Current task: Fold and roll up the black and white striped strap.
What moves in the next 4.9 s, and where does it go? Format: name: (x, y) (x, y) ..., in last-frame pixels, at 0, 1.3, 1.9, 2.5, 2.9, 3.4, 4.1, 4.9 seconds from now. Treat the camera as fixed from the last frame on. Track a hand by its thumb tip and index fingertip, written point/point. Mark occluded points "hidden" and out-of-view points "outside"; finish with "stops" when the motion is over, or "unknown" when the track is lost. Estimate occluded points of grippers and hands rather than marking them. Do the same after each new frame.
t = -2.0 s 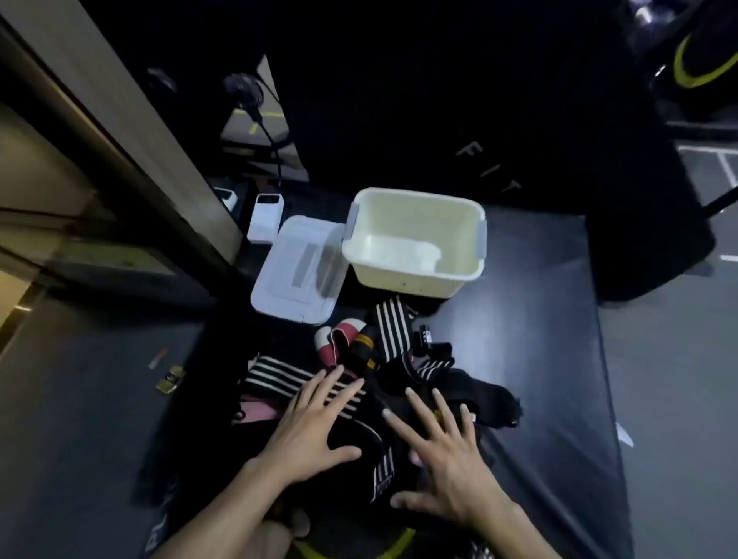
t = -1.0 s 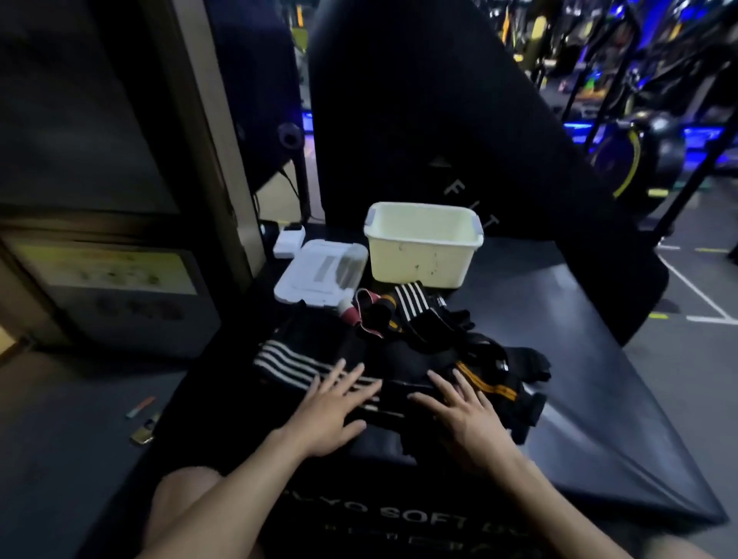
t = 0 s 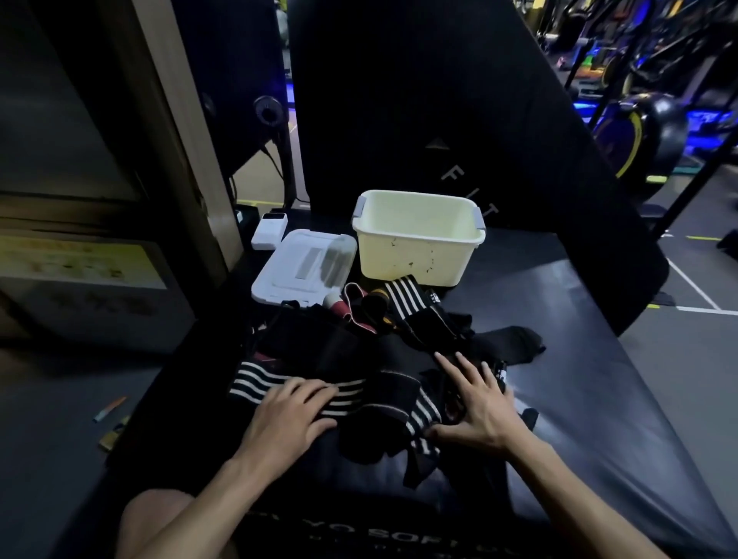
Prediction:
black wrist strap with white stripes: (329, 398) (360, 391) (640, 376) (583, 391) (570, 386) (574, 389) (571, 394) (640, 465)
black wrist strap with white stripes: (413, 309) (413, 309) (413, 309) (413, 309) (413, 309) (413, 309) (405, 318) (458, 326)
black wrist strap with orange stripes: (490, 403) (442, 404) stops
left hand: (334, 423)/(334, 397) (348, 302)/(339, 288) (599, 263)/(585, 243) (538, 416)/(526, 429) (537, 408)/(524, 402) (559, 420)/(560, 412) (410, 328)/(388, 311) (468, 279)/(481, 272)
right hand: (426, 435)/(438, 352) (391, 341)/(383, 295) (608, 298)/(606, 250) (584, 312)/(587, 315) (542, 323)/(547, 305) (537, 373)/(524, 340) (542, 387)/(526, 378) (538, 296)/(512, 297)

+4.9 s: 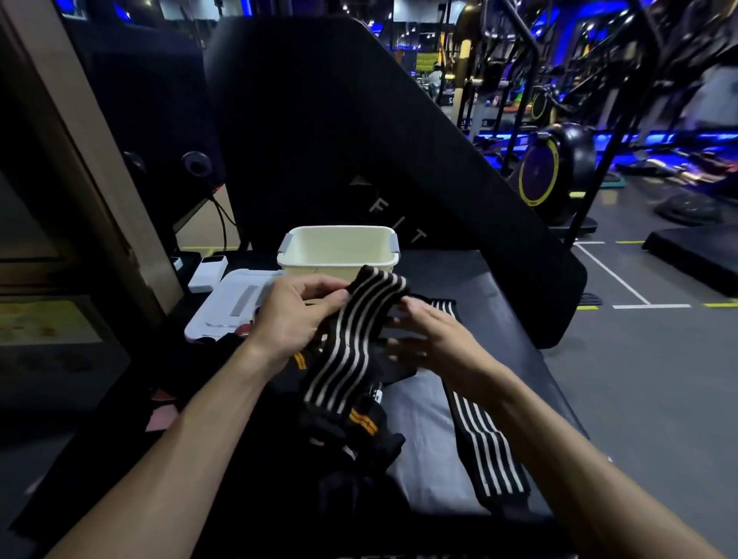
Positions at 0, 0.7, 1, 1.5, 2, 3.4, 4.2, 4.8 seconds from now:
black wrist strap with white stripes: (355, 340) (484, 357) (483, 358) (464, 386) (463, 381) (473, 386) (468, 373) (469, 376)
left hand: (345, 296)/(353, 289) (459, 335)/(460, 333) (457, 306)/(464, 311) (440, 341)/(445, 311) (443, 341)/(449, 318) (481, 457)/(487, 422) (466, 406)/(462, 382) (485, 416)/(475, 402)
right hand: (406, 304)/(388, 308) (486, 310)/(494, 277) (486, 328)/(486, 295) (472, 365)/(472, 330) (471, 370)/(468, 339) (490, 442)/(493, 438) (497, 418)/(507, 428) (484, 487)/(490, 482)

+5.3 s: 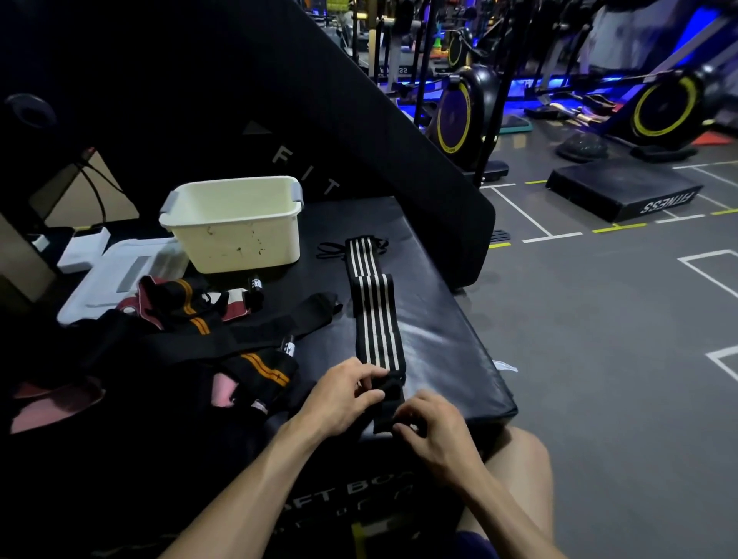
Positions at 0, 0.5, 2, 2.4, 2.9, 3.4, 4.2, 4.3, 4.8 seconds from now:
left hand: (383, 391)/(389, 372) (382, 411)/(390, 399) (386, 422)/(386, 416) (388, 411)/(391, 408) (388, 427)/(391, 409) (390, 437)/(394, 426) (394, 421)/(393, 410) (394, 420)/(393, 410) (383, 443)/(386, 444)
right hand: (395, 428)/(396, 423) (397, 422)/(400, 419) (394, 429)/(396, 421) (401, 420)/(402, 412) (398, 427)/(405, 423) (401, 437)/(403, 432) (403, 418)/(408, 414) (403, 417)/(408, 415) (405, 447)/(406, 444)

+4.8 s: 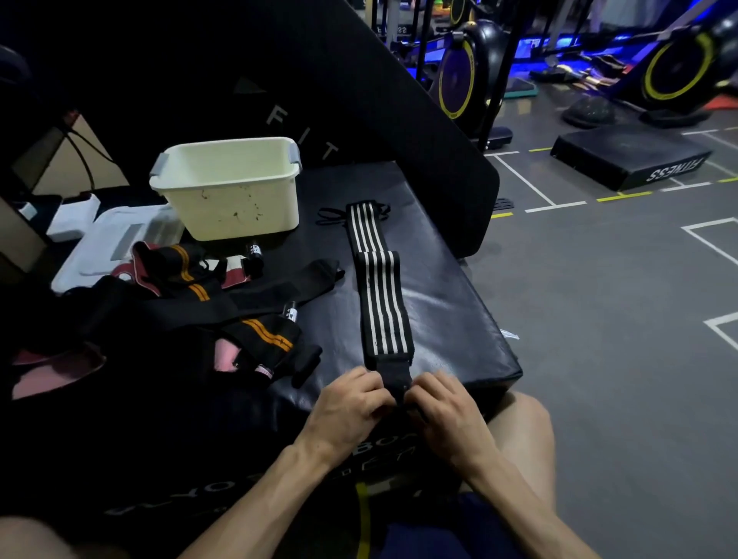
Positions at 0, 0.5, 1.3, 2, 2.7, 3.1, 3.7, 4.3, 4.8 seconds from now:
left hand: (389, 405)/(392, 406) (391, 404)/(395, 400) (396, 407)/(400, 397) (395, 389)/(394, 388) (395, 400)/(391, 393) (394, 379)/(388, 383) (394, 396)/(388, 381) (393, 370)/(384, 376) (391, 378)/(387, 369)
right hand: (411, 408)/(412, 405) (405, 411)/(396, 392) (407, 403)/(405, 398) (403, 394)/(415, 400) (401, 395)/(413, 394) (401, 389)/(418, 393) (399, 384)/(419, 382) (399, 375)/(409, 375) (398, 371)/(421, 380)

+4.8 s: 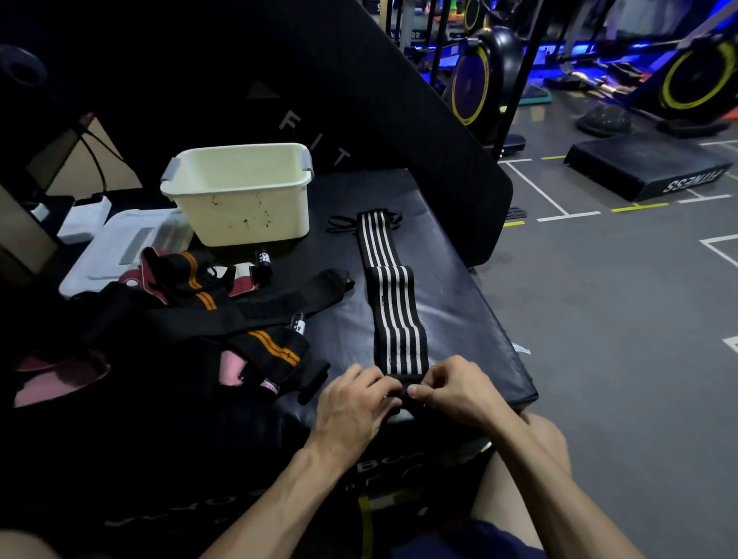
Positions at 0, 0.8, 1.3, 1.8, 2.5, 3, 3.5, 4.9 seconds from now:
left hand: (401, 398)/(397, 389) (397, 384)/(395, 389) (402, 380)/(395, 374) (399, 358)/(390, 370) (402, 364)/(414, 352) (418, 333)/(424, 328) (411, 334)/(416, 307) (417, 345)/(414, 309)
right hand: (408, 391)/(432, 401) (408, 400)/(407, 393) (408, 368)/(416, 385) (401, 402)/(402, 375) (405, 387)/(404, 374) (413, 376)/(410, 381) (413, 370)/(411, 384) (395, 380)/(406, 373)

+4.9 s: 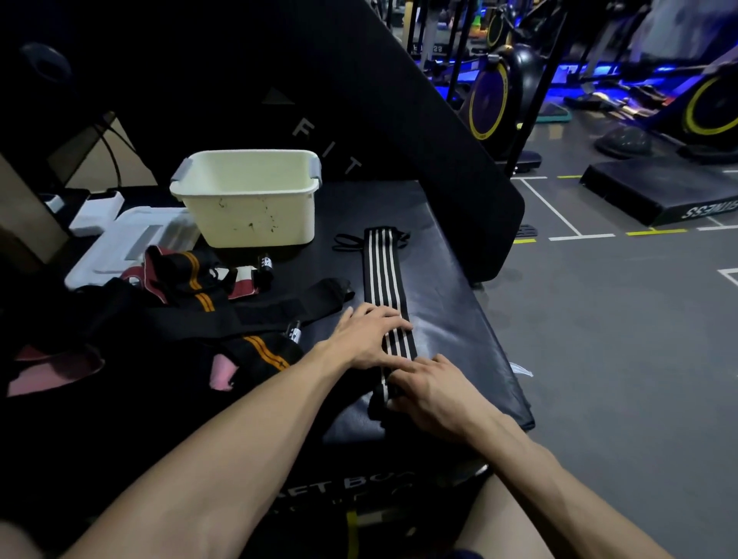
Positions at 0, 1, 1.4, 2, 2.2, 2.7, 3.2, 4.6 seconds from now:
black wrist strap with white stripes: (389, 313) (385, 307) (384, 306) (383, 303) (383, 303) (388, 318) (390, 329) (386, 306)
left hand: (413, 362)/(412, 325) (396, 346)/(401, 320) (396, 344)/(387, 319) (393, 333)/(410, 318) (389, 327)/(400, 306) (389, 360)/(396, 329) (393, 361)/(400, 334) (383, 342)/(389, 315)
right hand: (387, 397)/(399, 391) (390, 367)/(392, 364) (389, 389)/(387, 366) (383, 384)/(388, 368) (384, 398)/(385, 351) (387, 409)/(386, 392) (388, 425)/(383, 401) (377, 357)/(390, 366)

